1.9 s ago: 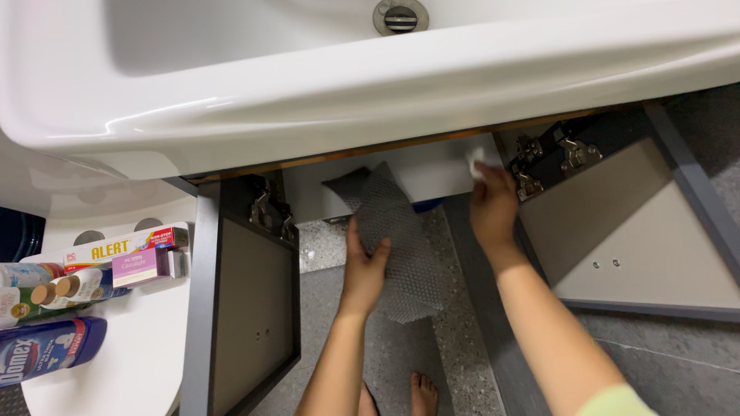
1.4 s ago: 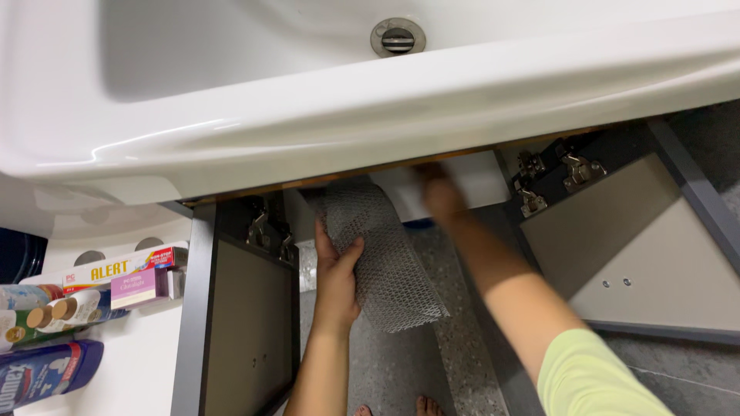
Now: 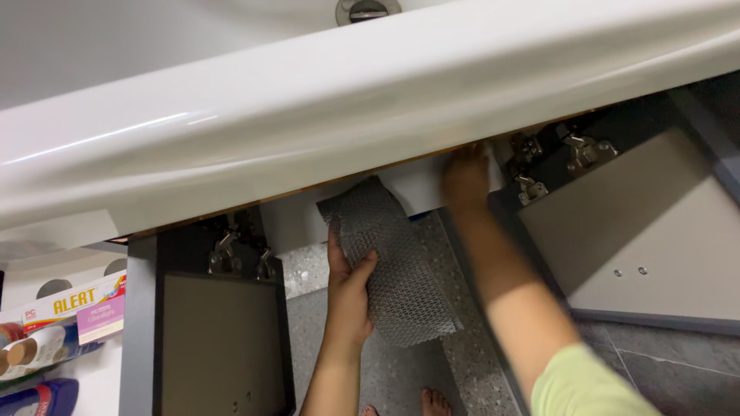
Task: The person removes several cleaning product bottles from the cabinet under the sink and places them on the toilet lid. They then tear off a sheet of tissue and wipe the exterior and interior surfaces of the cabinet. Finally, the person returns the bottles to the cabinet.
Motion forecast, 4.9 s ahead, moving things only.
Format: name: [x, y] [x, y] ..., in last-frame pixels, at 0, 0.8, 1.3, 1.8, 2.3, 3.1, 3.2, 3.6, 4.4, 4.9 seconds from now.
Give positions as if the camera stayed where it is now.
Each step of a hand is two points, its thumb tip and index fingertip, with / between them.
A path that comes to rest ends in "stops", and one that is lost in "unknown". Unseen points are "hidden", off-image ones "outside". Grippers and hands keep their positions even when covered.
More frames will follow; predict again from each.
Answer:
grey mesh shelf liner: [391, 263] [362, 289] [333, 293] [323, 303] [381, 303] [411, 217] [413, 203] [410, 177] [408, 177] [416, 168]
white tissue: [483, 150] [385, 167] [316, 204] [296, 210] [392, 214] [461, 217] [455, 214] [463, 218] [500, 180] [461, 184]
left hand: [372, 253]/[340, 217] [346, 285]/[307, 246] [333, 316]/[300, 281] [322, 322]/[282, 288] [368, 305]/[331, 264] [356, 238]/[376, 228] [360, 233]/[364, 221] [355, 197]/[330, 176] [362, 201]/[344, 177] [379, 201]/[375, 184]
right hand: [444, 168]/[458, 147] [399, 188]/[393, 176] [350, 208]/[324, 198] [302, 231]/[287, 233] [419, 224]/[407, 212] [461, 182]/[468, 172] [458, 181]/[460, 172] [467, 181]/[461, 191] [453, 183]/[466, 155] [461, 182]/[456, 176]

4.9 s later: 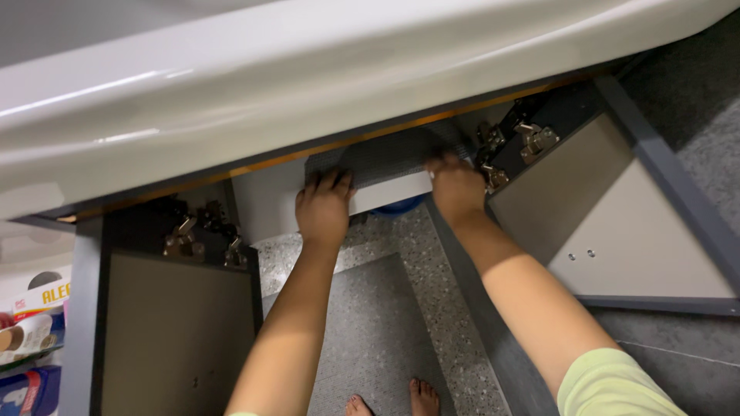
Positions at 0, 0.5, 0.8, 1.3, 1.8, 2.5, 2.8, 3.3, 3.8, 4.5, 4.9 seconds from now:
white tissue: [434, 172] [422, 173] [314, 239] [254, 227] [194, 133] [178, 144] [178, 144] [209, 168] [239, 191] [409, 174] [497, 97]
left hand: [353, 190]/[348, 175] [366, 219]/[364, 200] [321, 242]/[306, 224] [252, 265]/[251, 247] [204, 273]/[208, 240] [177, 297]/[187, 256] [179, 298]/[188, 257] [183, 302]/[194, 259] [237, 289]/[245, 259] [407, 173]/[396, 164] [484, 80]/[475, 77]
right hand: [434, 170]/[429, 165] [434, 180]/[429, 168] [333, 247]/[325, 231] [287, 237]/[263, 213] [212, 146]/[204, 135] [201, 177]/[186, 163] [188, 156]/[185, 138] [202, 142]/[194, 132] [250, 199]/[237, 184] [504, 195]/[510, 186] [616, 117]/[651, 84]

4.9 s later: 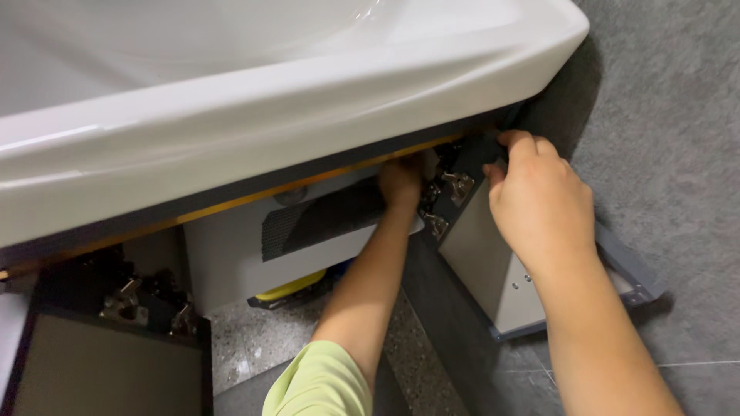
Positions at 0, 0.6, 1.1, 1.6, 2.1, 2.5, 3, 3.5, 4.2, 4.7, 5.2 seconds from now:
white tissue: [425, 163] hidden hidden [400, 179] [366, 258] [361, 234] [398, 266] [253, 313] [342, 271] [327, 283] [310, 297]
left hand: [411, 150]/[406, 149] [405, 142]/[402, 133] [414, 116]/[410, 106] [387, 170]/[386, 164] [358, 264]/[366, 254] [316, 258]/[316, 245] [309, 267]/[307, 249] [245, 359]/[230, 333] [241, 367]/[236, 339] [257, 368]/[250, 343] [258, 372]/[247, 349]
right hand: [489, 166]/[507, 141] [486, 148]/[508, 140] [486, 150]/[511, 138] [480, 169]/[500, 146] [374, 278]/[363, 248] [361, 273]/[356, 248] [401, 264]/[397, 253] [276, 301]/[276, 296] [361, 240]/[341, 238] [389, 222]/[374, 214] [324, 275]/[312, 271]

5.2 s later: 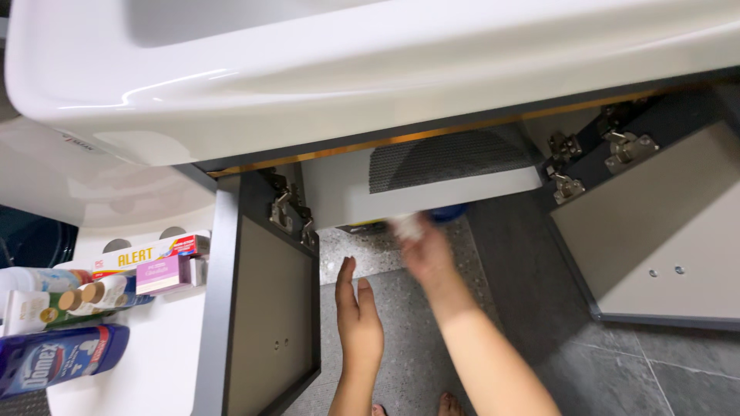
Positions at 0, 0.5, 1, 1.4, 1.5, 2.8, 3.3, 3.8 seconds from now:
white tissue: [405, 226] [367, 209] [328, 190] [318, 192] [317, 192] [431, 182] [494, 171] [736, 182]
left hand: [362, 283]/[351, 260] [323, 293]/[312, 273] [320, 293]/[313, 273] [324, 294]/[318, 274] [324, 294]/[318, 272] [390, 221]/[380, 198] [407, 210]/[390, 184] [485, 223]/[468, 197]
right hand: [423, 208]/[411, 202] [319, 198]/[309, 188] [336, 216]/[321, 193] [333, 198]/[313, 184] [339, 213]/[313, 200] [450, 219]/[431, 198] [489, 214]/[484, 188] [713, 244]/[719, 216]

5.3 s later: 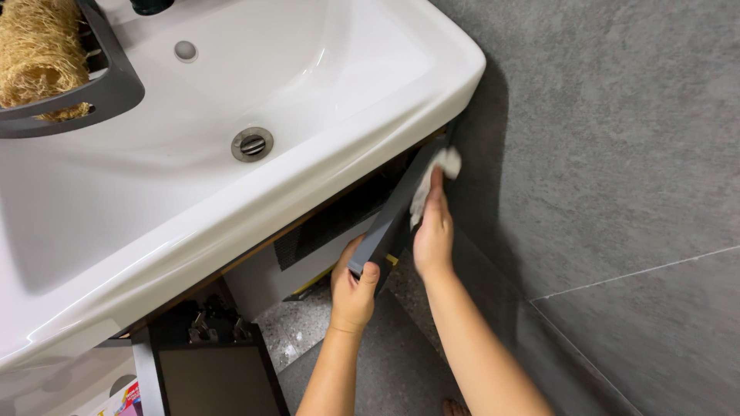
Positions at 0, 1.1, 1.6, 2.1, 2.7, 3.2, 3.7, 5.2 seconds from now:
white tissue: [435, 179] [394, 253] [429, 301] [481, 293] [415, 314] [353, 365] [310, 285] hidden
grey cabinet door: [400, 214] [399, 204] [425, 221] [480, 217] [499, 201] stops
left hand: [375, 265]/[370, 233] [363, 250]/[362, 223] [424, 288]/[411, 272] [580, 256]/[541, 257] [457, 280]/[443, 268] [344, 348]/[341, 348] [308, 344]/[302, 338] [319, 293]/[312, 279]
right hand: [438, 196]/[427, 176] [394, 251]/[387, 249] [413, 307]/[406, 304] [500, 278]/[483, 269] [437, 315]/[427, 309] [361, 367]/[356, 355] [319, 280]/[316, 277] [360, 254]/[354, 250]

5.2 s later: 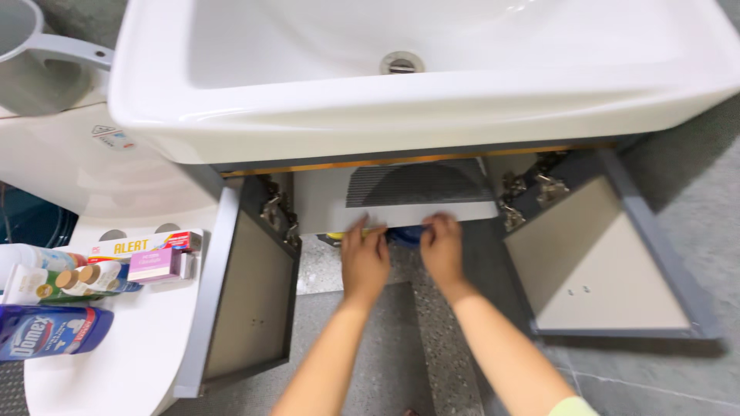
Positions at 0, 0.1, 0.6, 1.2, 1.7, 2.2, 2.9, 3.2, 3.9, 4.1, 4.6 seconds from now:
grey mesh shelf liner: [419, 184] [420, 182] [416, 181] [419, 187] [402, 179] [402, 179] hidden hidden hidden hidden hidden
blue Domex bleach bottle: [40, 332] [40, 332] [40, 332] [40, 332] [40, 332] [40, 332] [64, 320] [89, 320] [56, 304] [62, 274] [266, 224]
left hand: [380, 243]/[380, 227] [383, 223]/[379, 200] [391, 224]/[371, 196] [394, 233]/[373, 199] [413, 300]/[397, 255] outside/[7, 371] outside [36, 355]/outside outside outside outside/[80, 76]
right hand: [430, 231]/[426, 224] [448, 215]/[448, 201] [460, 203]/[463, 184] [457, 205]/[466, 183] [404, 235]/[404, 215] [66, 269]/[57, 240] outside [14, 356]/[38, 328] outside outside [85, 246]/[170, 159]

